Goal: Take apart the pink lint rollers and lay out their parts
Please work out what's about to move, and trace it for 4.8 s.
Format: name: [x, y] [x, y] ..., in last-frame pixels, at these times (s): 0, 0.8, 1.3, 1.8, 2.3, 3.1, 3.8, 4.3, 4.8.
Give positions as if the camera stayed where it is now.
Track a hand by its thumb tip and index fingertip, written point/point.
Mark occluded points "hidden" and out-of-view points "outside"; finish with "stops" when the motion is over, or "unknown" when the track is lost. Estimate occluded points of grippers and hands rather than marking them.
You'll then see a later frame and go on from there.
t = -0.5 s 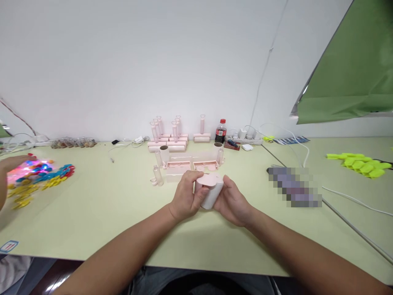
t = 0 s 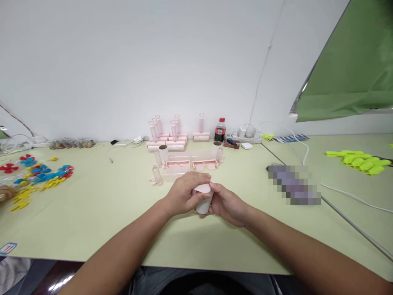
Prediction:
white lint roll: [204, 203] [203, 205] [209, 191] [222, 180] [226, 189] [221, 191] [219, 192] [236, 181] [249, 175]
pink roller frame: [201, 193] [201, 193] [200, 189] [213, 181] [216, 189] [211, 192] [210, 193] [227, 189] [239, 181]
clear roller handle: [157, 174] [157, 174] [157, 174] [153, 174] [199, 190] [196, 189] [198, 190] [208, 189] [214, 182]
left hand: [277, 194]/[282, 182] [282, 203]/[283, 181] [279, 200]/[274, 167] [234, 176]/[229, 176] [274, 193]/[272, 190] [268, 190]/[269, 191] [271, 193]/[269, 190] [265, 172]/[262, 179] [232, 183]/[223, 186]
right hand: [277, 181]/[265, 193] [275, 191]/[260, 192] [270, 195]/[269, 184] [282, 178]/[281, 175] [286, 186]/[280, 183] [278, 191]/[278, 179] [274, 189]/[277, 181] [274, 192]/[271, 193] [283, 179]/[280, 177]

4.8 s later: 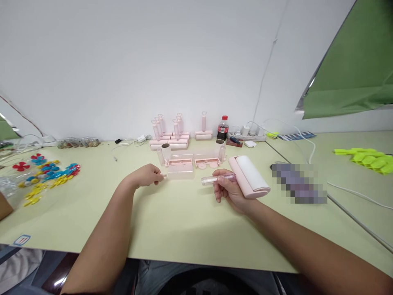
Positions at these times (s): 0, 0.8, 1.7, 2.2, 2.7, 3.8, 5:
white lint roll: [251, 173] [250, 168] [244, 164] [241, 167] [239, 168] [241, 168] [263, 178]
pink roller frame: [241, 179] [240, 172] [234, 169] [231, 171] [230, 173] [234, 174] [252, 185]
clear roller handle: [217, 179] [223, 169] [223, 170] [219, 174] [217, 176] [212, 178] [224, 186]
pink heart-shaped handle loop: [163, 176] hidden hidden hidden hidden [187, 185] [202, 191]
left hand: [234, 180]/[226, 184] [311, 273]/[307, 261] outside unknown

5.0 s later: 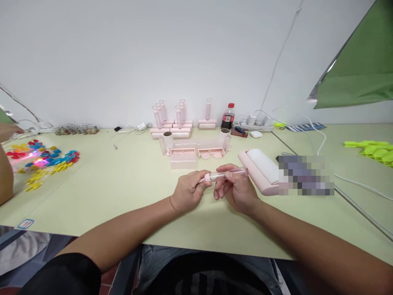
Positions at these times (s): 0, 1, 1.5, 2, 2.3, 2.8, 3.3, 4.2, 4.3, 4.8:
white lint roll: [266, 167] [221, 152] [196, 167] [202, 153] hidden hidden hidden hidden hidden hidden
pink roller frame: [255, 175] [226, 160] [203, 174] [205, 160] [195, 129] [202, 129] [208, 128] [205, 125] stops
clear roller handle: [227, 175] [231, 182] [220, 194] [218, 181] [201, 131] [206, 120] [209, 115] [206, 112] stops
pink heart-shaped handle loop: [204, 179] [233, 201] [237, 209] [234, 201] [206, 135] [207, 115] [212, 104] [207, 101] stops
translucent pink roller cover: [184, 162] [181, 166] [190, 158] [199, 149] [190, 126] [203, 132] [208, 132] [204, 129] stops
white lint roll: [224, 138] [224, 138] [224, 138] [224, 138] [224, 138] [224, 138] [224, 138] [221, 134] [220, 125] [179, 157]
round pink end cap: [217, 155] [217, 155] [217, 155] [217, 155] [217, 155] [217, 155] [217, 155] [217, 155] [217, 155] [213, 164]
left hand: [278, 181]/[281, 177] [248, 169]/[255, 158] [257, 159]/[260, 148] [254, 152]/[254, 142] [247, 149]/[248, 145] [252, 154]/[254, 153] [256, 160]/[258, 159] [259, 163]/[260, 163] [259, 162]/[260, 163] [257, 156]/[257, 156]
right hand: [292, 173]/[287, 171] [288, 169]/[291, 174] [277, 182]/[275, 184] [278, 166]/[279, 175] [274, 129]/[274, 129] [274, 111]/[272, 112] [279, 104]/[279, 108] [294, 130]/[293, 121] [294, 122]/[294, 111] [271, 165]/[267, 156]

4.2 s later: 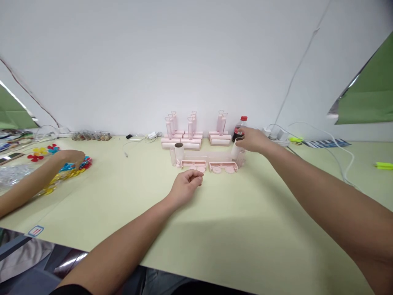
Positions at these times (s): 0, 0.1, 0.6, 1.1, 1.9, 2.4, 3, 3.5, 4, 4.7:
white lint roll: [236, 148] [238, 140] [194, 170] [202, 176] [208, 183] [212, 187] [208, 181] [199, 178] [209, 180] [206, 180]
round pink end cap: [230, 170] [230, 170] [224, 176] [221, 180] [224, 175] [222, 181] [217, 173] hidden hidden hidden
round pink end cap: [217, 170] [217, 170] [217, 170] [217, 170] [217, 170] [217, 170] [224, 171] [228, 171] [229, 176] [223, 172]
left hand: [271, 178]/[272, 177] [271, 176]/[272, 177] [270, 170]/[269, 170] [276, 186]/[272, 181] [279, 195]/[281, 184] [283, 198]/[284, 183] [282, 191]/[281, 176] [275, 181]/[264, 159] [281, 196]/[280, 182] [276, 194]/[275, 177]
right hand: [307, 143]/[305, 133] [308, 136]/[308, 124] [284, 180]/[279, 171] [287, 184]/[286, 180] [294, 180]/[303, 185] [291, 189]/[296, 189] [295, 189]/[294, 172] [298, 181]/[295, 173] [298, 184]/[300, 187] [291, 181]/[288, 178]

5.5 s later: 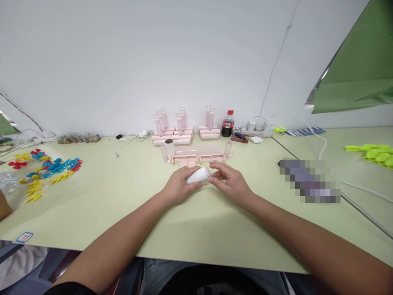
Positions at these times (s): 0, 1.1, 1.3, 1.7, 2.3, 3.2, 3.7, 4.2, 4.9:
white lint roll: [198, 176] [185, 170] [186, 171] [195, 178] [200, 184] [200, 187] [197, 189] [199, 181] [191, 170]
pink roller frame: [212, 157] [214, 174] [208, 182] [212, 197] [211, 195] [207, 193] [207, 190] [207, 183] [197, 178]
round pink end cap: [208, 172] [184, 156] [184, 157] hidden hidden hidden hidden hidden hidden
left hand: [270, 184]/[271, 168] [262, 167]/[252, 152] [261, 163]/[254, 155] [269, 171]/[264, 164] [276, 180]/[271, 168] [274, 193]/[282, 176] [272, 194]/[279, 178] [272, 187]/[275, 172] [264, 169]/[264, 162]
right hand: [279, 178]/[277, 168] [293, 166]/[291, 167] [289, 170]/[283, 166] [282, 177]/[285, 177] [276, 174]/[280, 181] [277, 186]/[273, 183] [275, 187]/[276, 183] [272, 182]/[272, 178] [288, 164]/[290, 149]

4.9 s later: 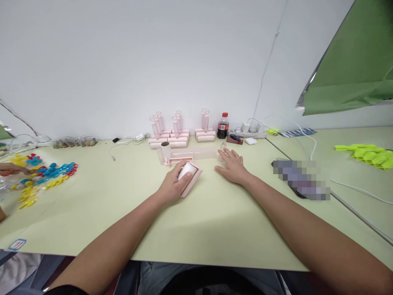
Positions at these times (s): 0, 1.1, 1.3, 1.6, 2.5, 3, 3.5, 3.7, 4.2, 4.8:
white lint roll: [187, 174] [180, 179] [181, 179] [183, 177] [174, 173] [177, 175] [178, 176] [179, 176] [185, 174] [193, 175]
pink roller frame: [192, 182] [186, 181] [188, 181] [190, 179] [182, 174] [185, 177] [187, 179] [187, 178] [193, 179] [200, 180]
clear roller handle: [223, 148] [201, 184] [202, 184] [205, 180] [201, 172] [204, 179] [206, 179] [206, 178] [206, 185] [212, 185]
pink heart-shaped handle loop: [226, 158] [226, 158] [226, 158] [226, 158] [220, 171] [224, 184] [228, 182] [226, 180] hidden hidden
left hand: [260, 171]/[260, 164] [258, 172]/[256, 167] [261, 172]/[257, 167] [263, 171]/[257, 165] [253, 165]/[249, 161] [258, 169]/[253, 164] [258, 170]/[254, 164] [259, 171]/[253, 165] [264, 173]/[258, 163] [266, 166]/[268, 164]
right hand: [284, 166]/[285, 151] [276, 187]/[264, 183] [276, 187]/[265, 183] [276, 176]/[270, 171] [285, 165]/[289, 169] [286, 167]/[273, 175] [289, 161]/[288, 180] [288, 161]/[290, 180] [283, 184]/[274, 177] [279, 187]/[282, 188]

